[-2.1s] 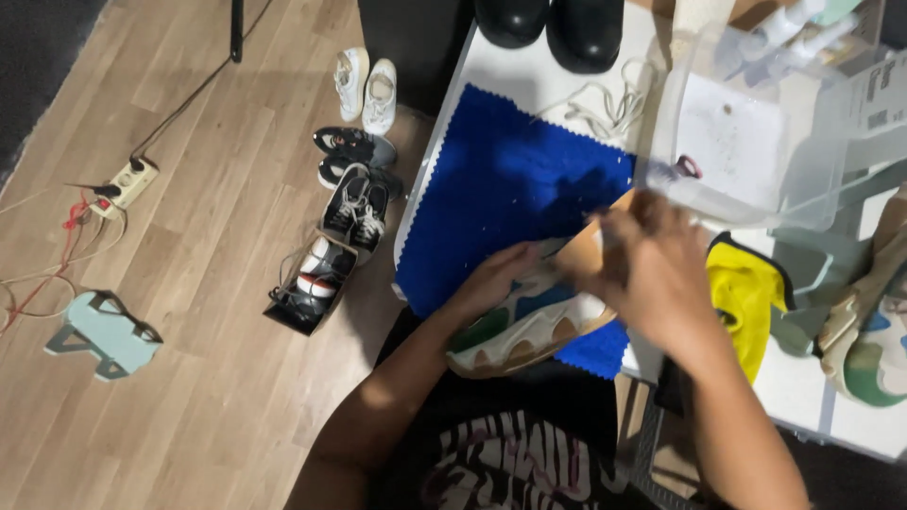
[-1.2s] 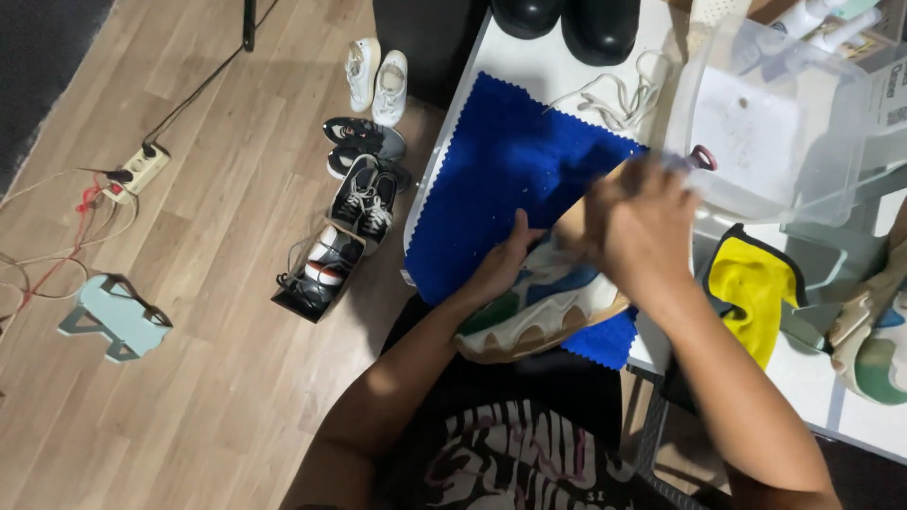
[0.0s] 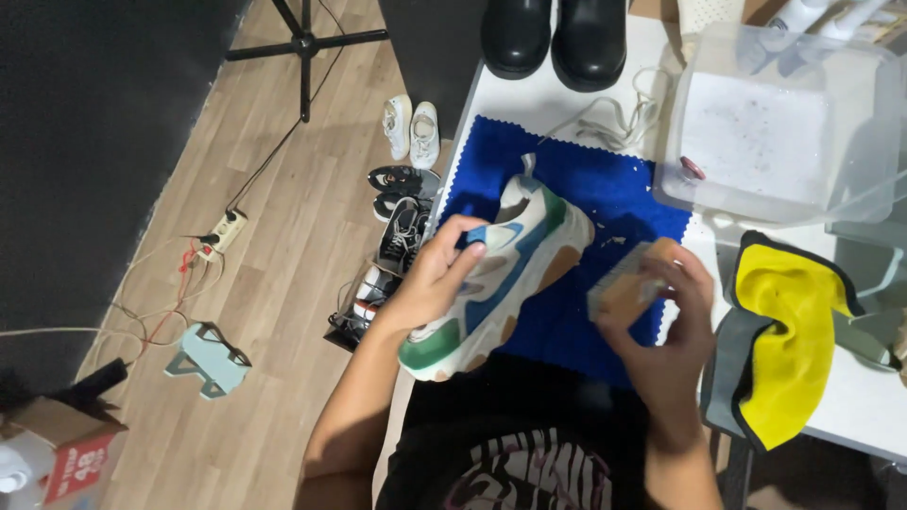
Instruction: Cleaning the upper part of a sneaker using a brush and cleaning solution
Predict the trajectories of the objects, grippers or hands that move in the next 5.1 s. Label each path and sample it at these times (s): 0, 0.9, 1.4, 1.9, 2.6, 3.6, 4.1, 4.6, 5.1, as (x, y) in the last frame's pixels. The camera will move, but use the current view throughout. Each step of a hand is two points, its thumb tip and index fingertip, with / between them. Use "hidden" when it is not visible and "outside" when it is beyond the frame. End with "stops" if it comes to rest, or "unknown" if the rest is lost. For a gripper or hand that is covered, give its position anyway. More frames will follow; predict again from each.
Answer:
white, blue and green sneaker: (496, 280) (483, 275) (487, 285) (488, 281) (500, 288) (459, 281) (459, 281) (455, 277) (452, 276)
wooden shoe brush: (633, 286) (612, 208) (591, 228) (594, 231) (630, 254) (557, 307) (544, 313) (645, 269) (630, 315)
left hand: (479, 248)/(492, 228) (501, 256)/(504, 248) (513, 256)/(516, 257) (506, 249)/(508, 253) (524, 265)/(521, 269) (538, 285)/(511, 296) (537, 275)/(513, 293) (527, 288)/(512, 294) (475, 254)/(443, 272)
right hand: (592, 314)/(648, 265) (561, 240)/(617, 184) (543, 270)/(588, 196) (544, 267)/(598, 200) (579, 277)/(641, 241) (528, 340)/(562, 309) (512, 343)/(542, 320) (602, 304)/(671, 267) (603, 352)/(654, 301)

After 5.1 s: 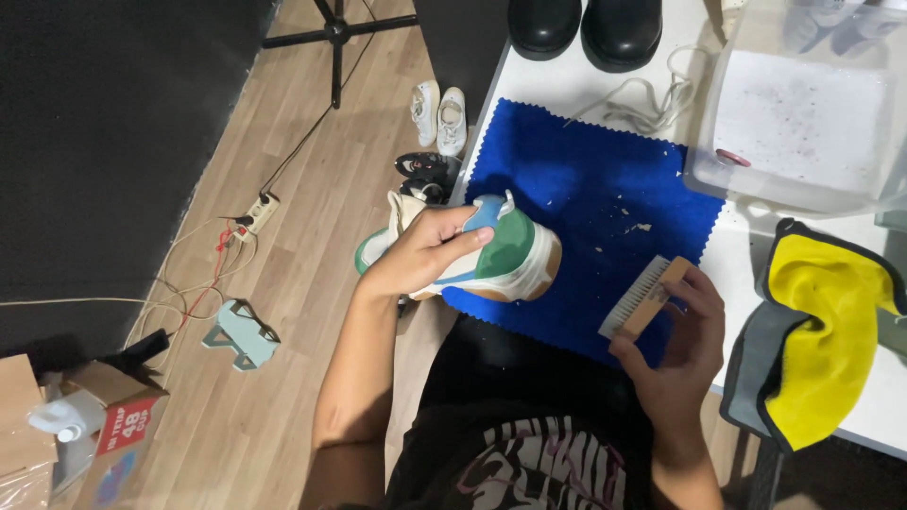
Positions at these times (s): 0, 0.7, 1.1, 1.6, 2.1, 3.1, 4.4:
white, blue and green sneaker: (465, 252) (468, 267) (466, 271) (468, 270) (467, 268) (470, 271) (548, 211)
wooden shoe brush: (646, 300) (579, 299) (592, 278) (608, 272) (587, 291) (600, 277) (700, 318)
left hand: (489, 231)/(456, 248) (546, 285)/(547, 270) (543, 263)/(545, 269) (541, 258)/(545, 250) (545, 254)/(547, 271) (535, 246)/(551, 243) (503, 282)/(523, 289)
right hand: (615, 336)/(673, 287) (543, 342)/(580, 292) (549, 322)/(596, 272) (570, 316)/(619, 260) (554, 345)/(589, 283) (571, 326)/(606, 266) (662, 354)/(719, 307)

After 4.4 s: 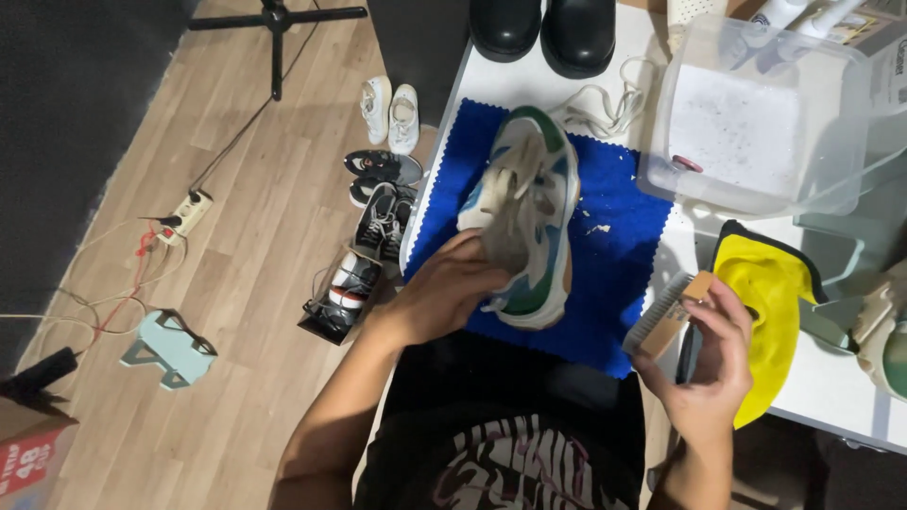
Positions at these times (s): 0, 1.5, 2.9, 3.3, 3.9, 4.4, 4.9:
white, blue and green sneaker: (527, 215) (507, 207) (510, 232) (506, 246) (532, 257) (519, 255) (504, 212)
wooden shoe brush: (669, 317) (557, 227) (656, 299) (667, 282) (631, 284) (629, 273) (575, 246)
left hand: (482, 288)/(504, 294) (515, 318)/(521, 256) (457, 293)/(494, 239) (507, 294)/(501, 248) (552, 276)/(567, 242) (542, 266)/(557, 230) (518, 240)/(518, 208)
right hand: (635, 352)/(687, 306) (520, 263)/(557, 205) (620, 321)/(661, 278) (632, 314)/(670, 263) (590, 309)/(648, 264) (590, 298)/(646, 256) (540, 279)/(588, 227)

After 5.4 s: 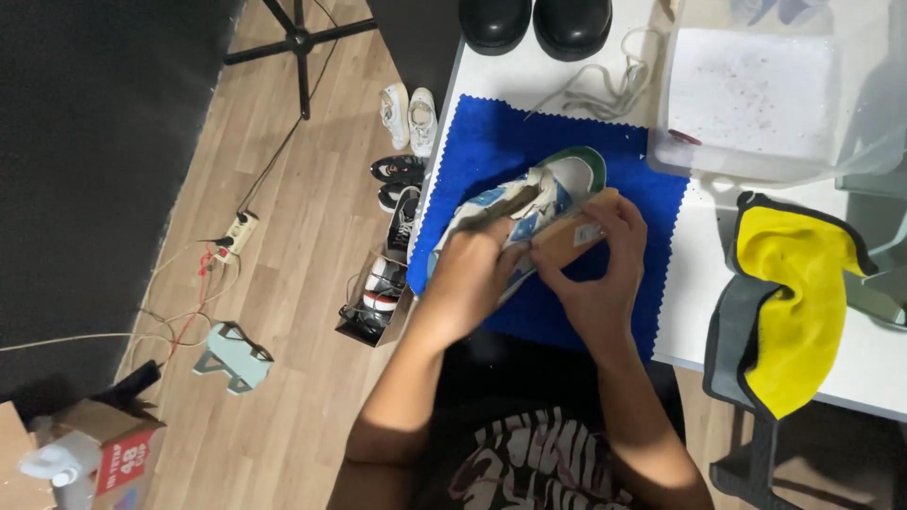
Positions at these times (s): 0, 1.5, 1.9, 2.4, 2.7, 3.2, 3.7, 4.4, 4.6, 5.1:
wooden shoe brush: (577, 231) (601, 208) (579, 234) (595, 246) (581, 248) (594, 246) (582, 245) (608, 231) (583, 249) (657, 224)
left hand: (524, 248)/(521, 242) (535, 237)/(547, 227) (532, 242)/(547, 237) (538, 245)/(556, 231) (529, 255)/(555, 240) (539, 247)/(563, 232) (535, 252)/(561, 240) (533, 253)/(549, 250) (541, 251)/(558, 253) (531, 254)/(541, 253)
right hand: (531, 253)/(588, 208) (550, 220)/(610, 187) (526, 255)/(586, 213) (544, 264)/(605, 237) (525, 269)/(589, 235) (538, 270)/(605, 239) (529, 265)/(591, 237) (551, 244)/(614, 214) (527, 274)/(588, 234) (597, 234)/(672, 209)

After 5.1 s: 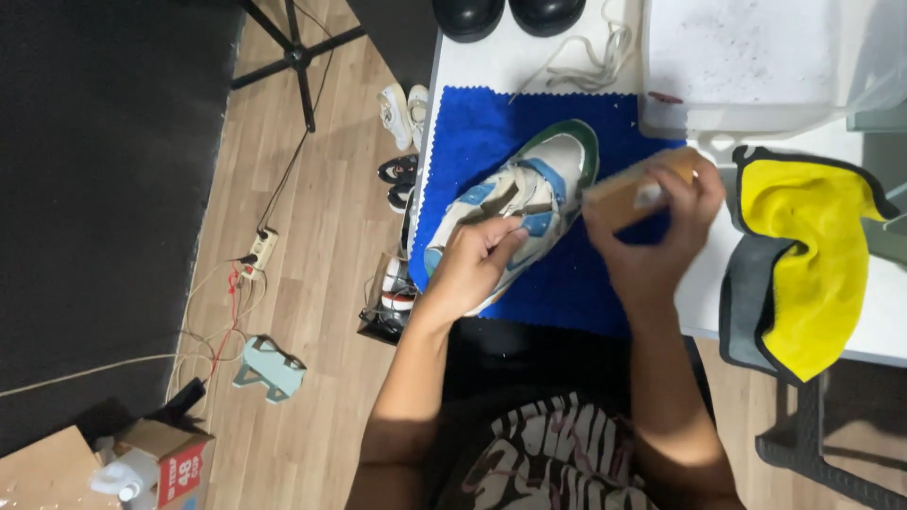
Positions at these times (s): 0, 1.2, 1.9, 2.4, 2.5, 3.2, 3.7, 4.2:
wooden shoe brush: (641, 191) (571, 232) (593, 234) (585, 224) (562, 240) (589, 223) (636, 202) (603, 218)
left hand: (520, 238)/(531, 236) (520, 221)/(514, 255) (527, 227)/(530, 249) (522, 220)/(524, 246) (524, 220)/(537, 232) (515, 232)/(527, 237) (538, 248)/(547, 241) (549, 249)/(558, 229)
right hand: (581, 210)/(653, 174) (522, 259)/(573, 213) (546, 258)/(603, 216) (532, 249)/(588, 206) (510, 268)/(563, 225) (538, 251)/(591, 204) (588, 216)/(651, 175) (548, 237)/(609, 196)

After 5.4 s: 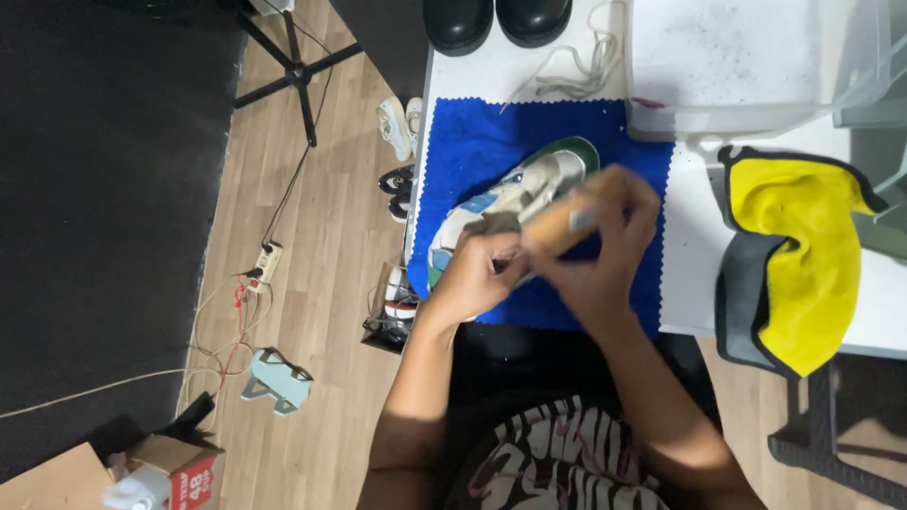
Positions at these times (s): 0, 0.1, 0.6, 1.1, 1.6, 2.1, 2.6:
wooden shoe brush: (574, 215) (617, 172) (613, 232) (573, 241) (574, 237) (570, 238) (597, 227)
left hand: (528, 253)/(505, 273) (538, 260)/(544, 243) (530, 244)/(533, 230) (513, 233)/(524, 226) (537, 240)/(539, 226) (526, 206)/(509, 244) (563, 298)/(521, 309)
right hand: (529, 233)/(573, 197) (564, 191)/(615, 153) (570, 265)/(615, 218) (527, 277)/(564, 226) (527, 274)/(567, 221) (526, 275)/(563, 222) (548, 263)/(597, 210)

